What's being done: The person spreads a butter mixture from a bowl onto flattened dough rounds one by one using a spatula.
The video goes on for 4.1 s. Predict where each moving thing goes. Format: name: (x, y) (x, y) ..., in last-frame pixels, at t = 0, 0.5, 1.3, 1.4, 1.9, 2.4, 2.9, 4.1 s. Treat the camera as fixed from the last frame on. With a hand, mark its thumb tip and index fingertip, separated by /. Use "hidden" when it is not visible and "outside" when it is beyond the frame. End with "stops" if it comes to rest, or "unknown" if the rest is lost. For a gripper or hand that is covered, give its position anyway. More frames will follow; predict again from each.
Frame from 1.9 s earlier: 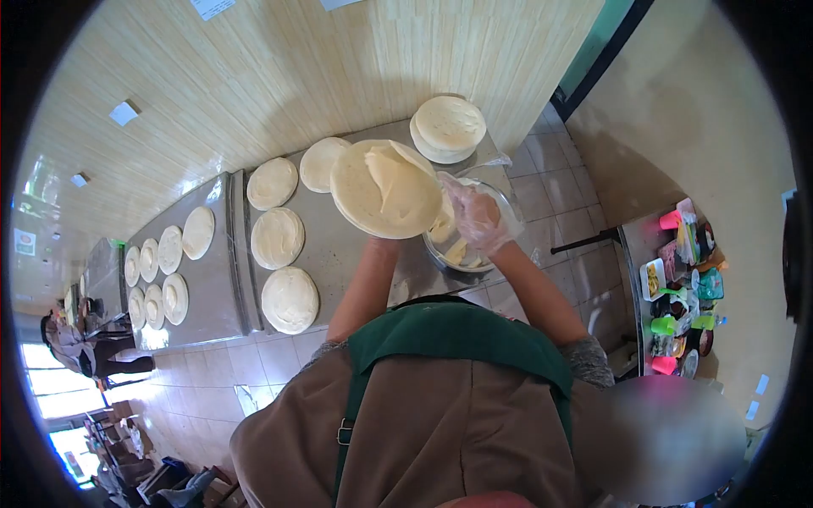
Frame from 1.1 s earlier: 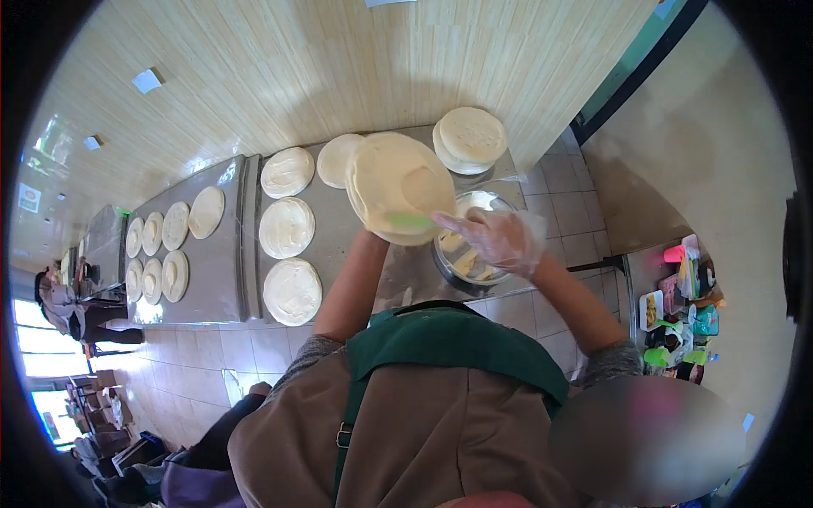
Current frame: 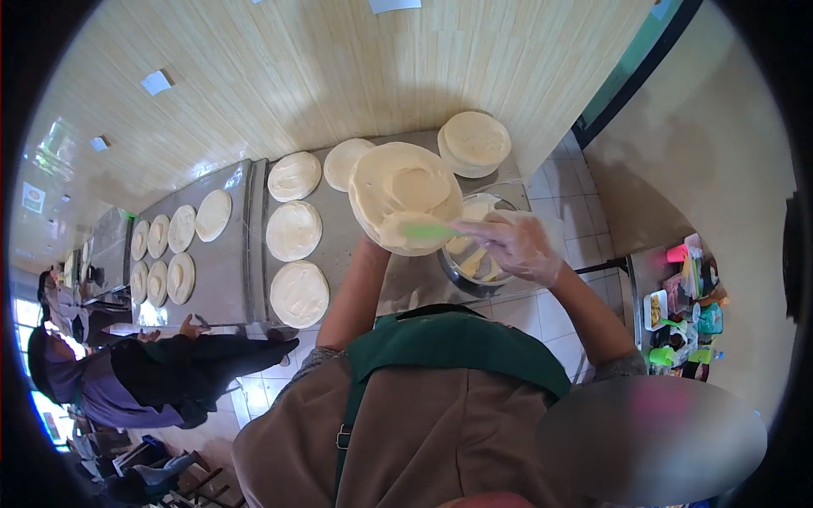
green-handled spatula: (434, 231) (464, 161) (399, 192) (402, 226) (394, 192) (423, 174) (417, 174) (386, 161)
flattened dough round: hidden hidden (340, 221) (324, 223) (320, 202) (362, 195) (337, 181) (316, 150)
right hand: (480, 237)/(454, 218) (491, 190)/(481, 167) (436, 208)/(429, 199) (443, 233)/(437, 222) (432, 203)/(427, 191) (459, 199)/(459, 195) (442, 179)/(448, 179) (414, 180)/(422, 183)

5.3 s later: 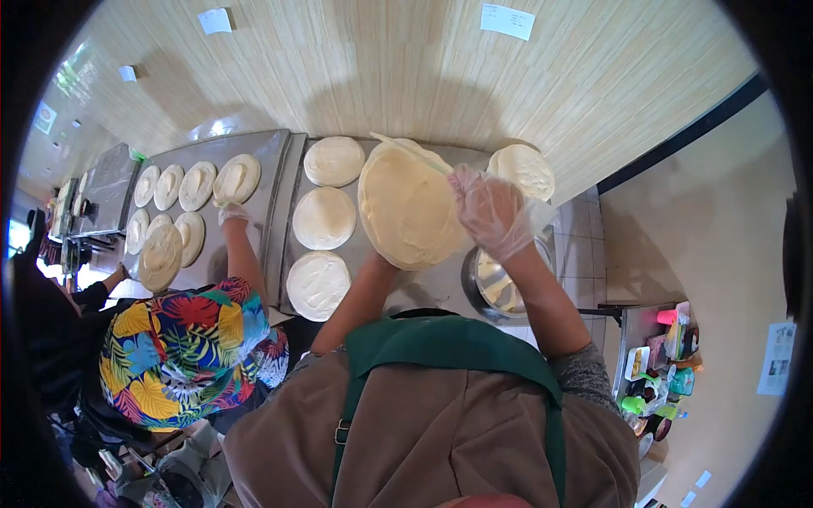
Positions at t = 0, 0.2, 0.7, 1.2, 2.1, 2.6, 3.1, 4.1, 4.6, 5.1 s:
green-handled spatula: (426, 160) (426, 187) (426, 123) (459, 133) (406, 215) (456, 157) (424, 162) (399, 236) (444, 228) (458, 203)
flattened dough round: (410, 206) (407, 195) hidden hidden (404, 215) (406, 210) (409, 214) (386, 201) (387, 196) (389, 191)
left hand: (382, 195)/(411, 177) (366, 175)/(403, 157) unknown
right hand: (453, 182)/(465, 189) (462, 196)/(470, 195) (455, 135)/(465, 146) (492, 157)/(500, 162) (447, 221)/(456, 222) (479, 173)/(491, 184) (442, 190)/(453, 194) (432, 248)/(436, 245) (461, 239)/(467, 242) (479, 234)/(486, 238)

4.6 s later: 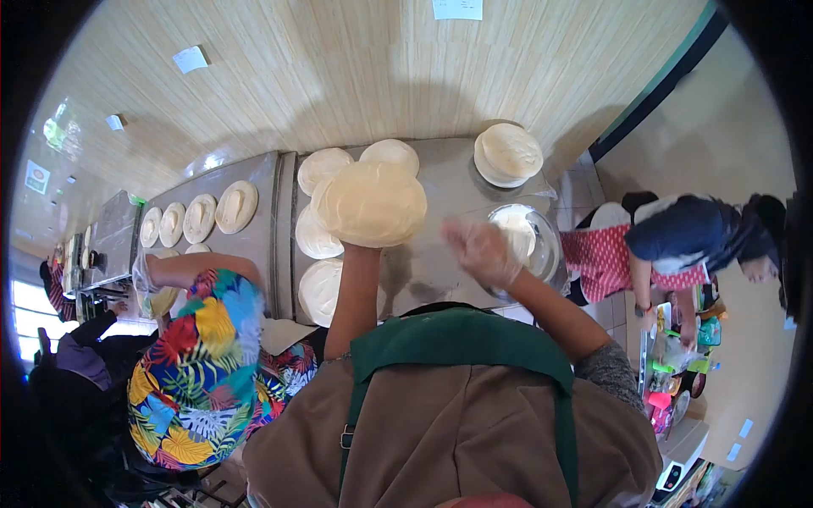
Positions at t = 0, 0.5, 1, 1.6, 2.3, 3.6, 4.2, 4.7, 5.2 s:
green-handled spatula: (426, 226) (438, 198) (462, 163) (373, 178) (358, 216) (554, 260) (544, 249) (537, 248) (551, 240)
flattened dough round: (370, 203) (367, 197) (369, 192) (381, 212) (393, 222) (382, 224) stops
steel bowl of butter mixture: (518, 246) (518, 246) (518, 246) (518, 246) (518, 246) (518, 246) (526, 246) (533, 228) (533, 227)
left hand: (338, 198)/(360, 174) (344, 201)/(356, 172) (323, 192)/(345, 166) (326, 190)/(360, 169) (336, 207)/(367, 183) (350, 261)/(378, 253) (471, 232)/(488, 244) (493, 234)/(508, 247) (496, 160)/(484, 163)
right hand: (445, 234)/(453, 236) (465, 226)/(473, 229) (490, 175)/(493, 175) (420, 180)/(428, 172) (404, 211)/(414, 200) (564, 282)/(563, 293) (549, 249)/(550, 248) (533, 261)/(533, 261) (556, 244)/(552, 255)

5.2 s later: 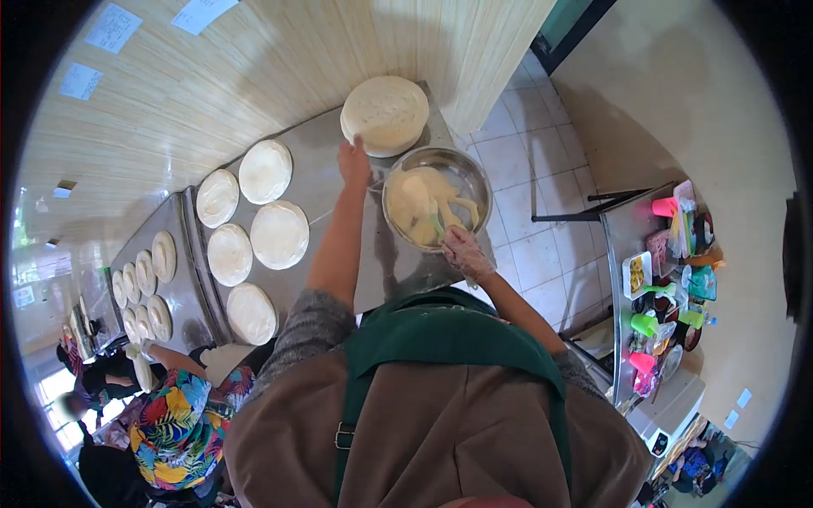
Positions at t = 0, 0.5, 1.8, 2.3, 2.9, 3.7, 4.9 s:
green-handled spatula: (438, 226) (466, 188) (286, 240) (236, 261) (251, 270) (219, 245) (240, 200)
flattened dough round: (386, 112) (392, 110) (286, 209) (270, 241) (262, 226) (263, 227) hidden
left hand: (360, 137)/(352, 142) (391, 118)/(377, 107) (256, 214)/(273, 183) (221, 236)/(245, 201) (237, 238)/(253, 206) (229, 228)/(252, 200) unknown
right hand: (446, 231)/(444, 244) (478, 207)/(479, 216) (332, 260)/(309, 243) (303, 268)/(254, 255) (287, 282)/(266, 262) (274, 258)/(233, 241) (270, 201)/(247, 195)

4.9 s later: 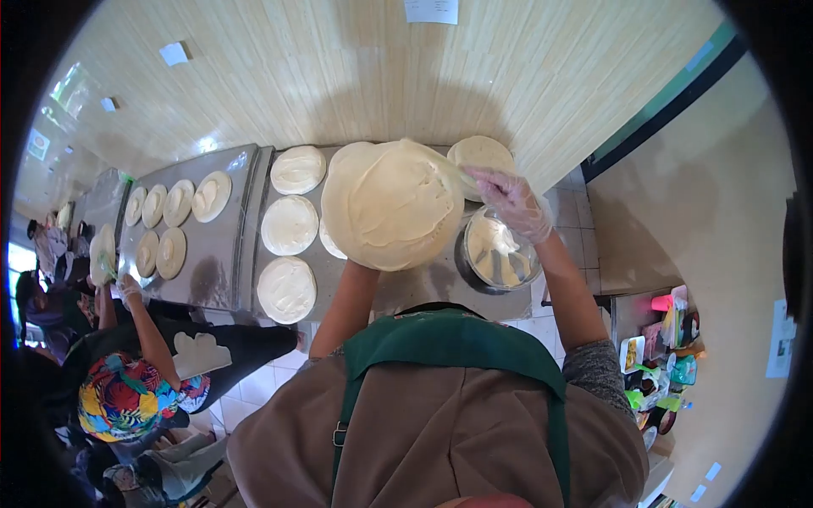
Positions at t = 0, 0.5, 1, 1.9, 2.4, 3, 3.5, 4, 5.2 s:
green-handled spatula: (447, 166) (438, 175) (401, 205) (378, 210) (387, 242) (402, 250) (459, 151) (444, 175) (404, 188)
flattened dough round: hidden hidden (373, 211) (378, 225) (382, 222) (381, 210) hidden hidden (370, 195)
right hand: (479, 184)/(466, 166) (474, 194)/(466, 179) (429, 231)/(431, 223) (423, 219)/(426, 211) (437, 241)/(443, 234) (446, 256)/(448, 251) (480, 177)/(480, 179) (477, 202)/(481, 203) (442, 216)/(444, 216)

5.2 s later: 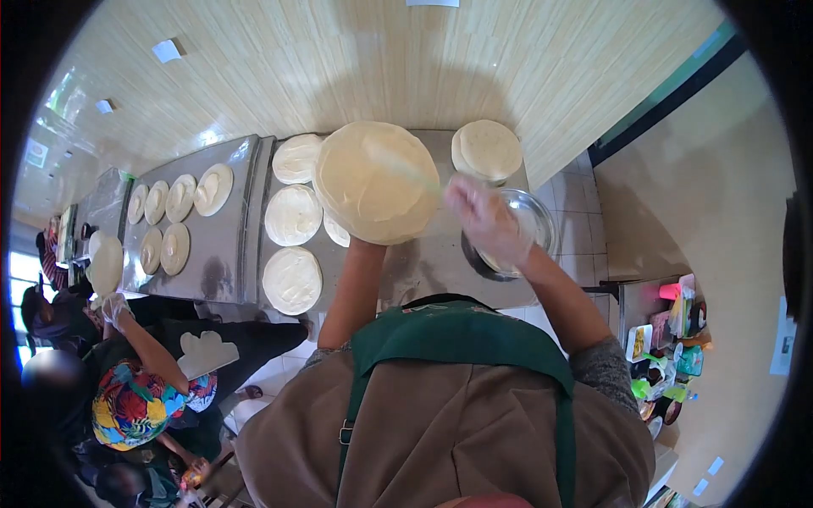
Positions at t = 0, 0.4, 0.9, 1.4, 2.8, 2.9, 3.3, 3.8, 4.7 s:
green-handled spatula: (413, 174) (401, 215) (451, 183) (461, 171) (342, 209) (366, 222) (414, 194) (452, 162) (361, 166)
flattened dough round: (377, 182) (376, 184) (365, 171) (368, 174) (363, 187) (346, 184) (321, 176) (326, 170) hidden
left hand: (341, 184)/(372, 155) (336, 181)/(367, 151) (324, 178)/(351, 149) (313, 182)/(349, 147) (324, 172)/(353, 149) (307, 163)/(335, 146) (272, 178)/(299, 146) (269, 187)/(300, 148) unknown
right hand: (452, 203)/(455, 203) (443, 236)/(441, 236) (475, 213)/(478, 213) (496, 194)/(501, 191) (390, 212)/(395, 199) (414, 208)/(417, 196) (458, 198)/(465, 192) (483, 202)/(488, 198) (399, 173)/(414, 167)

